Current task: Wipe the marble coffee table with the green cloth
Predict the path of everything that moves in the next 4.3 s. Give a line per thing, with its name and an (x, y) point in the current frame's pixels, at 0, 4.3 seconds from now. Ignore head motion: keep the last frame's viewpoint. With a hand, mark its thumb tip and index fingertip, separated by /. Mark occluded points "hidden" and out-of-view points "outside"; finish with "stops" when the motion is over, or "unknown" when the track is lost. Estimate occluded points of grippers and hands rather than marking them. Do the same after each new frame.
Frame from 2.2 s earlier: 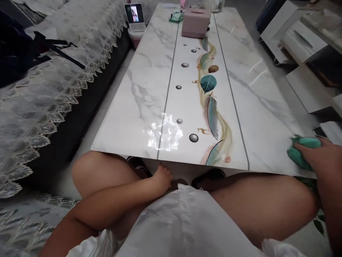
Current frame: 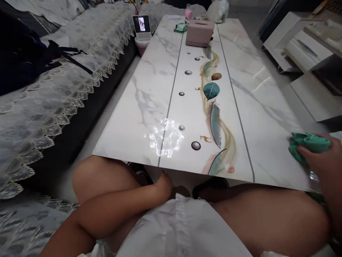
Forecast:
green cloth: (309, 148) (234, 76)
left hand: (168, 191)/(169, 185) (179, 181)/(183, 177)
right hand: (296, 140)/(312, 134) (223, 73)/(230, 74)

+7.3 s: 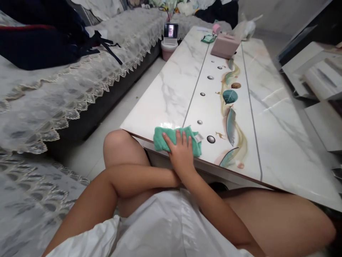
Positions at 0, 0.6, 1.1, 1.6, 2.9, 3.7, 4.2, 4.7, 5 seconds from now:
green cloth: (177, 140) (194, 119) (200, 90) (225, 95) (244, 157) (285, 116) (293, 133) (301, 167) (332, 193)
right hand: (169, 150)/(163, 134) (181, 118)/(184, 108) (190, 90)/(192, 83) (216, 94)/(218, 91) (232, 155)/(229, 142) (279, 118)/(274, 110) (279, 136)/(272, 131) (285, 174)/(273, 162) (320, 199)/(303, 181)

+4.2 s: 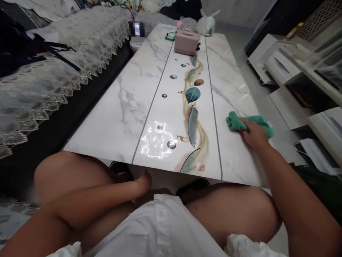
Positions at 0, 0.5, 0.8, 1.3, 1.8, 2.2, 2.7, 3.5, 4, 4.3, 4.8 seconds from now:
green cloth: (250, 124) (257, 156) (284, 176) (272, 151) (264, 132) (275, 177) (225, 154) (204, 100) (198, 117) (205, 166) (170, 143)
left hand: (144, 187)/(149, 187) (153, 193)/(155, 181) (148, 187)/(149, 177) (142, 187)/(148, 178) (143, 173)/(149, 170) (141, 185)/(147, 181) (144, 190)/(150, 180) (145, 193)/(151, 184) (145, 186)/(150, 180) (146, 191)/(154, 177) (143, 187)/(148, 174)
right hand: (239, 128)/(234, 123) (245, 166)/(237, 154) (276, 183)/(263, 168) unknown

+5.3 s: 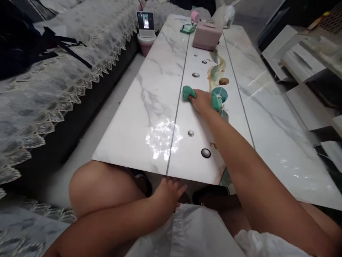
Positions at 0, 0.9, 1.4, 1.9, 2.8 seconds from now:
green cloth: (202, 98) (173, 96) (170, 156) (151, 133) (155, 84)
left hand: (177, 206)/(184, 185) (175, 199)/(176, 185) unknown
right hand: (189, 95)/(189, 94) (161, 101)/(160, 90) (155, 161)/(151, 147) (142, 135)/(133, 125) (143, 78)/(150, 83)

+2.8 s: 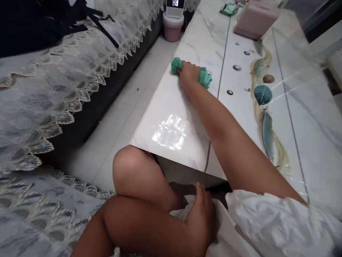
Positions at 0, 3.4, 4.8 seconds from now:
green cloth: (191, 72) (226, 165) (265, 93)
left hand: (214, 218)/(214, 199) (201, 192)/(200, 185) (191, 192)/(192, 183)
right hand: (181, 64)/(185, 71) (218, 171)/(204, 155) (256, 91)/(253, 85)

